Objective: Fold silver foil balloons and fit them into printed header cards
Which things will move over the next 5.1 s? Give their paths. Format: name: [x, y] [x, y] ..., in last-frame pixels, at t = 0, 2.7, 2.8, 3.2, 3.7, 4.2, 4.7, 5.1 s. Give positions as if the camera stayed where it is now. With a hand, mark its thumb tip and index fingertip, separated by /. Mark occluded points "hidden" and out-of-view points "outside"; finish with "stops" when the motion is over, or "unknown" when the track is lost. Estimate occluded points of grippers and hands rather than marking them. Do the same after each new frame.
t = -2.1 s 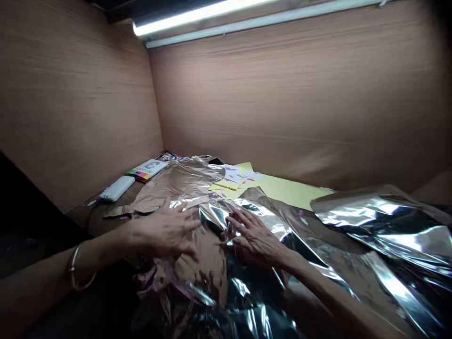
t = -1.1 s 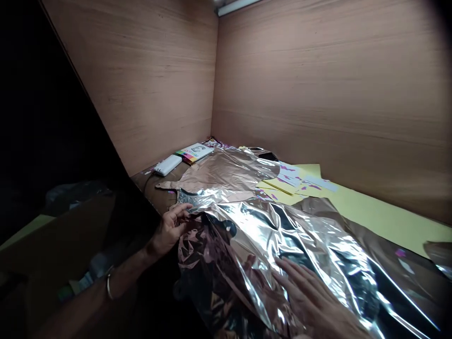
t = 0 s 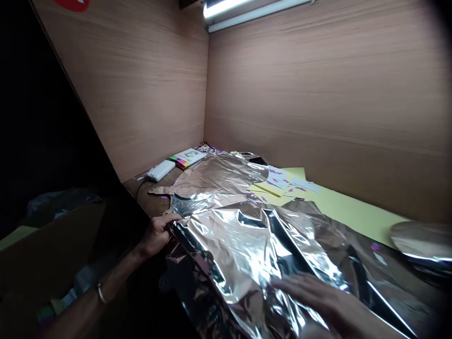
silver foil balloon: [247, 268] [320, 286] [317, 286] [329, 294] [319, 295] [322, 295] [321, 296] [326, 304]
left hand: [176, 227]/[183, 224] [287, 264]/[289, 238] [287, 267]/[288, 239] [287, 271]/[289, 241] [291, 274]/[291, 241] [292, 275]/[291, 241] [288, 271]/[289, 240] [323, 303]/[315, 259]

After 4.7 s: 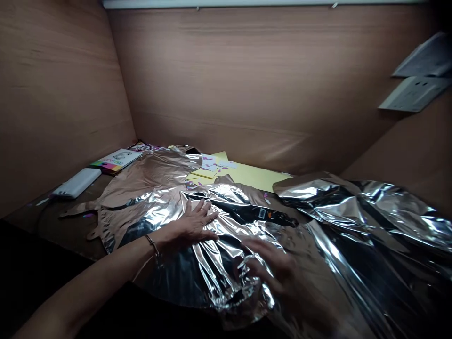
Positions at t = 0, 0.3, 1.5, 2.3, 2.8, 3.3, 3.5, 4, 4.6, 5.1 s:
silver foil balloon: [237, 247] [242, 250] [208, 231] [209, 245] [206, 243] [208, 240] [209, 243] [208, 251] [209, 260] [202, 235]
left hand: [218, 239]/[219, 214] [238, 250]/[234, 221] [198, 201]/[195, 204] [212, 219]/[216, 207] [174, 281]/[185, 272] [207, 256]/[205, 257] [210, 248]/[208, 248] [203, 288]/[202, 279] [189, 308]/[205, 293] [189, 225]/[189, 237]
right hand: [252, 262]/[245, 251] [267, 231]/[267, 236] [206, 272]/[200, 238] [203, 280]/[198, 247] [204, 286]/[198, 253] [207, 283]/[198, 255] [207, 284]/[198, 253] [200, 299]/[195, 262] [241, 288]/[215, 273] [218, 229]/[225, 240]

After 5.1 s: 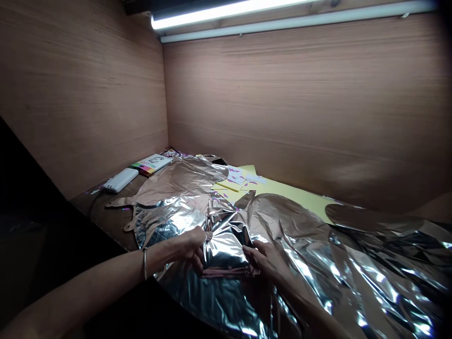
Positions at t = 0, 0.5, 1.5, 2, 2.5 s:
silver foil balloon: [226, 247] [222, 246] [223, 296] [229, 306] [224, 263]
right hand: [244, 244]/[250, 258] [226, 260]/[215, 240] outside/[220, 287] outside/[230, 302] [239, 258]/[237, 264]

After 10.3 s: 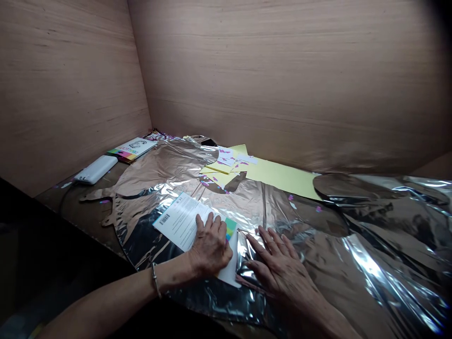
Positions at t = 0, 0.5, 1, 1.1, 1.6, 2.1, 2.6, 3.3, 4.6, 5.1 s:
silver foil balloon: [256, 259] [245, 252] [236, 251] [237, 251] [233, 251] [231, 249] [235, 257] [218, 257] hidden hidden
white printed header card sleeve with rainbow stripe: [199, 235] [197, 233] [196, 235] [197, 235] [196, 235] [194, 234] [195, 237] [197, 234] [193, 237] [234, 278]
left hand: [228, 245]/[226, 227] [229, 241]/[228, 225] [206, 240]/[210, 221] [206, 239]/[212, 221] unknown
right hand: [245, 270]/[246, 242] [235, 252]/[228, 232] [231, 253]/[224, 238] [232, 250]/[227, 234] [222, 254]/[226, 235] [224, 247]/[223, 235] [250, 252]/[239, 230] [223, 267]/[216, 247] unknown

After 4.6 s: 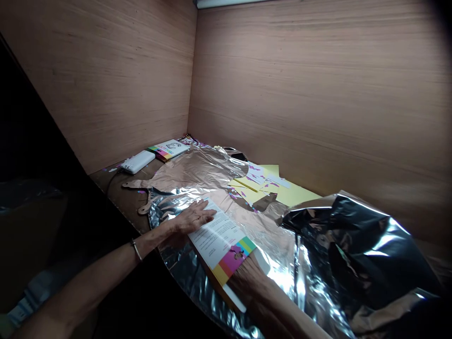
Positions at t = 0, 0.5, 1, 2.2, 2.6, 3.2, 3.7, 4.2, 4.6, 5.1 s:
white printed header card sleeve with rainbow stripe: [219, 245] [261, 302] [262, 295] [255, 298] [249, 293] [252, 298] [270, 299] [273, 299] [270, 298] [269, 298]
left hand: [213, 219]/[215, 213] [262, 278]/[273, 264] [258, 265]/[272, 255] outside/[250, 321] outside/[242, 326] outside/[245, 335] outside/[273, 296] [275, 316]/[269, 299] [270, 306]/[270, 296] [283, 331]/[261, 307]

